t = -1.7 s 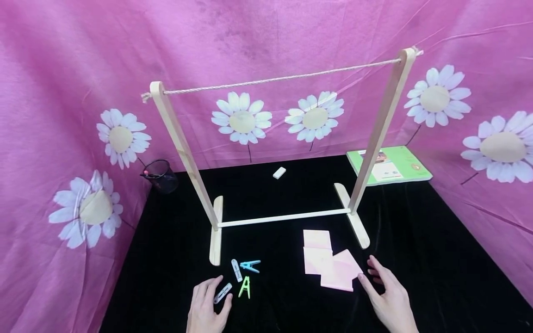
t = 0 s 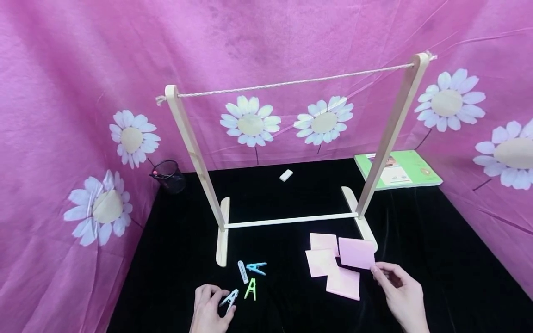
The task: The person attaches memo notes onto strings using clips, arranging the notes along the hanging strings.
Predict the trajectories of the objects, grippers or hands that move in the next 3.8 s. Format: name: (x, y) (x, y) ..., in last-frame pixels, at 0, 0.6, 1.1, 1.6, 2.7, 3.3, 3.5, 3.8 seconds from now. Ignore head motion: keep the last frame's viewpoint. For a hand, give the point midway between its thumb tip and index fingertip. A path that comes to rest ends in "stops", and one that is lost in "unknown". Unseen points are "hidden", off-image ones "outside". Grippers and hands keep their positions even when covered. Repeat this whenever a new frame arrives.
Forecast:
gray clothespin: (230, 299) (229, 300) (226, 285) (228, 259) (204, 149) (190, 89) (194, 86) (191, 81)
pink memo note: (356, 253) (344, 234) (329, 225) (322, 222) (304, 202) (276, 173) (265, 164) (250, 144)
left hand: (235, 305) (231, 310) (229, 291) (232, 261) (202, 145) (190, 76) (194, 71) (190, 65)
right hand: (382, 270) (369, 251) (354, 241) (348, 237) (331, 217) (303, 185) (293, 174) (279, 158)

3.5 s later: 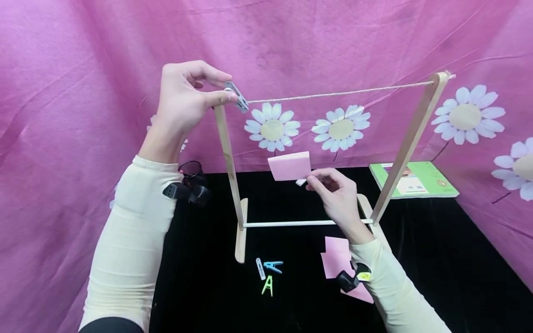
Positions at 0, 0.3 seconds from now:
pink memo note: (290, 166) (277, 149)
right hand: (315, 177) (303, 162)

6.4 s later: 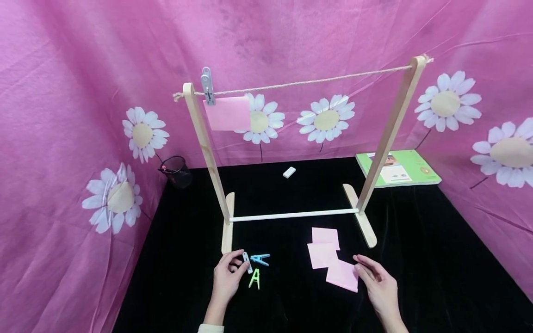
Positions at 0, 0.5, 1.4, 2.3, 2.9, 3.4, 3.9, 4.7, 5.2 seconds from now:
gray clothespin: (247, 262) (249, 265) (247, 269) (246, 269) (251, 201) (265, 112) (265, 82) (268, 79) (266, 74)
pink memo note: (342, 276) (342, 275) (338, 282) (337, 278) (337, 248) (310, 203) (290, 163) (278, 133) (277, 129)
left hand: (251, 260) (252, 263) (250, 269) (248, 269) (254, 201) (266, 108) (270, 69) (273, 64) (271, 58)
right hand: (364, 265) (360, 268) (356, 274) (358, 276) (358, 247) (331, 200) (312, 159) (302, 130) (300, 127)

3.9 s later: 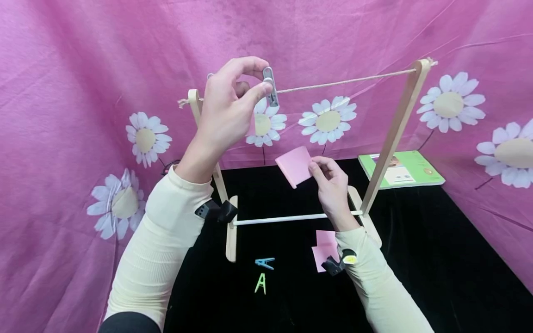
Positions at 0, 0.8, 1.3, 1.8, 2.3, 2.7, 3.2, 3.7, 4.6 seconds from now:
gray clothespin: (271, 87) (273, 84) (272, 79) (271, 84) (270, 91) (270, 95) (270, 99) (271, 94) (270, 93)
pink memo note: (295, 166) (283, 137) (282, 133) (279, 130) (277, 127) (278, 124) (277, 125) (275, 125) (276, 120)
left hand: (276, 74) (278, 69) (276, 63) (274, 68) (273, 76) (274, 81) (273, 86) (277, 81) (278, 78)
right hand: (317, 163) (306, 134) (305, 131) (301, 128) (299, 124) stops

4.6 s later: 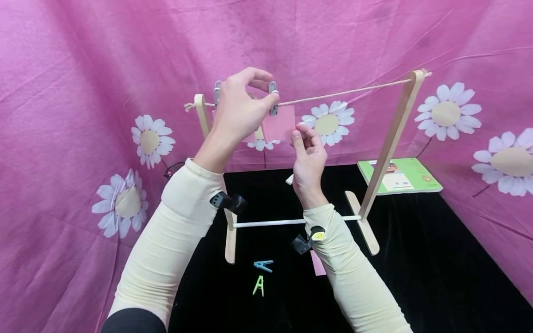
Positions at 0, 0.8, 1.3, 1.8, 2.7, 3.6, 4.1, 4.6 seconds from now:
left hand: (281, 84) (258, 98) (255, 212) (255, 252) (259, 258) (259, 277) (263, 283) (265, 286)
right hand: (301, 127) (331, 174) (352, 220) (351, 247) (346, 255) (340, 259) (343, 263) (338, 265)

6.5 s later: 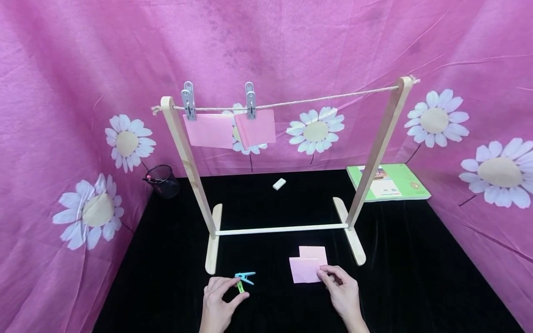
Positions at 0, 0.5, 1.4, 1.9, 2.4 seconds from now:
green clothespin: (241, 288) (241, 261) (294, 100) stops
pink memo note: (305, 270) (310, 268) (308, 161) (298, 135) (300, 126)
left hand: (249, 291) (248, 263) (306, 77) (309, 76) (311, 80)
right hand: (326, 274) (331, 272) (334, 162) (324, 133) (326, 122)

